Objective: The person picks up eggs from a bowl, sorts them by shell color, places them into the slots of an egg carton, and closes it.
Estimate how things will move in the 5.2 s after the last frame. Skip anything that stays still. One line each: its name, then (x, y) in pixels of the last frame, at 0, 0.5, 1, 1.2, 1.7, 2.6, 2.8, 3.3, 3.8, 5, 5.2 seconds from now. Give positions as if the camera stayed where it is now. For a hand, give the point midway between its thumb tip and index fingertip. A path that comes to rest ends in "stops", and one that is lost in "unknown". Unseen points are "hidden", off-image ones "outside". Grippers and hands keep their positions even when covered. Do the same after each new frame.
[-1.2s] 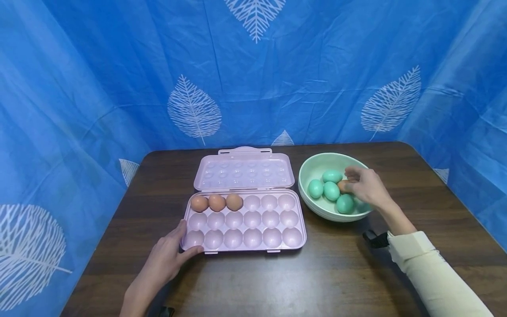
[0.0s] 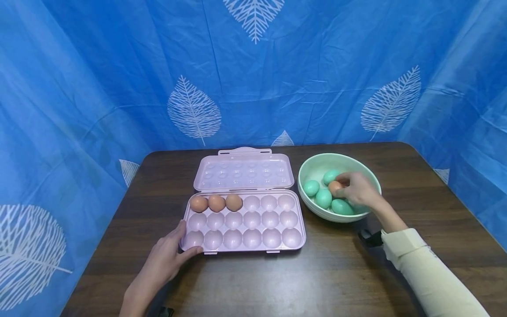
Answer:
brown egg: (336, 188) (337, 185) (335, 175) (323, 173) (279, 183) (251, 199) stops
right hand: (338, 186) (340, 181) (337, 172) (325, 170) (282, 180) (251, 198) (251, 199) (251, 199) (265, 191) (314, 179) (314, 179)

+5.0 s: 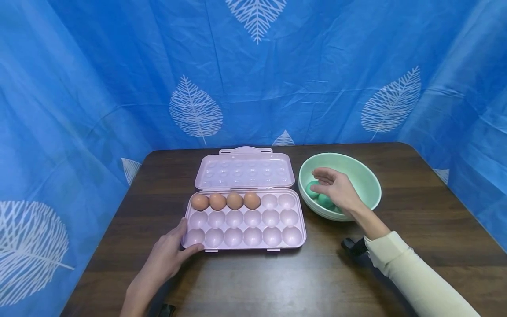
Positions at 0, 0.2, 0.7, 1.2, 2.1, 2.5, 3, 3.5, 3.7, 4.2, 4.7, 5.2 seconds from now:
green egg: (313, 188) (313, 188) (311, 190) (312, 190) (309, 178) (281, 184) (247, 195) (217, 205) (209, 213) (197, 216) stops
right hand: (314, 178) (315, 178) (312, 186) (312, 186) (309, 175) (280, 182) (244, 193) (213, 205) (204, 212) (192, 215) stops

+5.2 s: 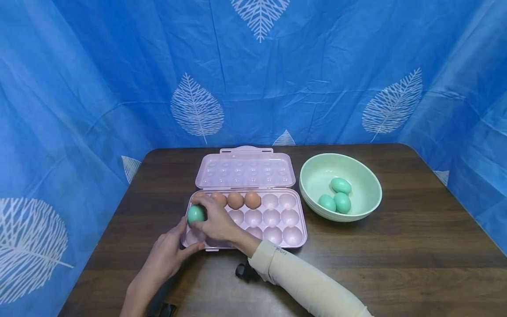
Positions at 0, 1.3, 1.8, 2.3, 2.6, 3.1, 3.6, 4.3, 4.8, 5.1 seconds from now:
right hand: (191, 213) (199, 212) (201, 212) (233, 197) (255, 191) (285, 186) (318, 183) (341, 187) (342, 192) (336, 195)

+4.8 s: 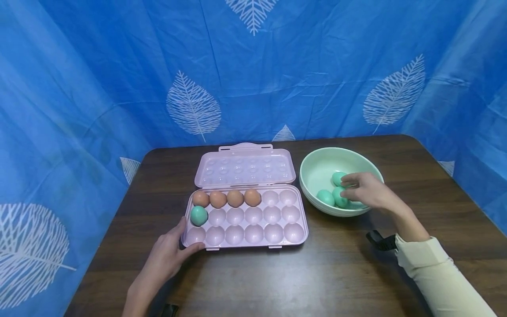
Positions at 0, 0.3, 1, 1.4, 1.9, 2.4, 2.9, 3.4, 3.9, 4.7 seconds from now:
green egg: (341, 197) (336, 196) (332, 191) (332, 183) (333, 177) (308, 176) (271, 192) (243, 200) (217, 213) (213, 215)
right hand: (343, 187) (337, 190) (331, 192) (334, 183) (335, 177) (309, 176) (272, 192) (241, 201) (214, 213) (210, 216)

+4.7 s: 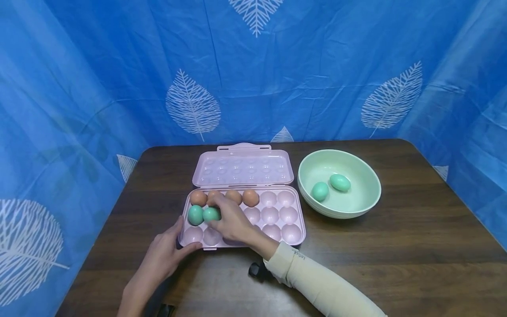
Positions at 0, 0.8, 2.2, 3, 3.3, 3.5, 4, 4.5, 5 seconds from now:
green egg: (319, 191) (319, 191) (319, 191) (319, 191) (319, 191) (323, 194) (319, 192) (319, 187) (321, 179)
right hand: (208, 216) (217, 210) (292, 181) (334, 175) (328, 181) (325, 183) (315, 187) (316, 184) (320, 174)

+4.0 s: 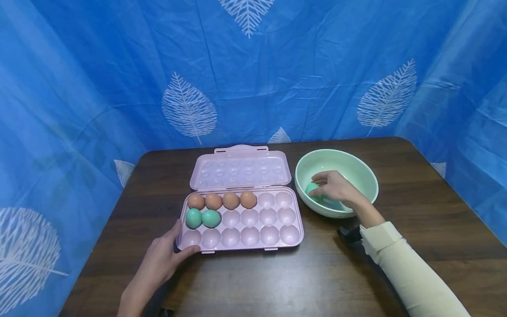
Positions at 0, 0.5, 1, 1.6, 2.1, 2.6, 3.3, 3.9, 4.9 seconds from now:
green egg: (313, 190) (313, 186) (316, 177) (301, 174) (276, 189) (247, 203) (229, 211) (228, 217) (230, 217)
right hand: (312, 187) (314, 183) (317, 173) (302, 171) (275, 187) (246, 202) (224, 209) (224, 216) (242, 205)

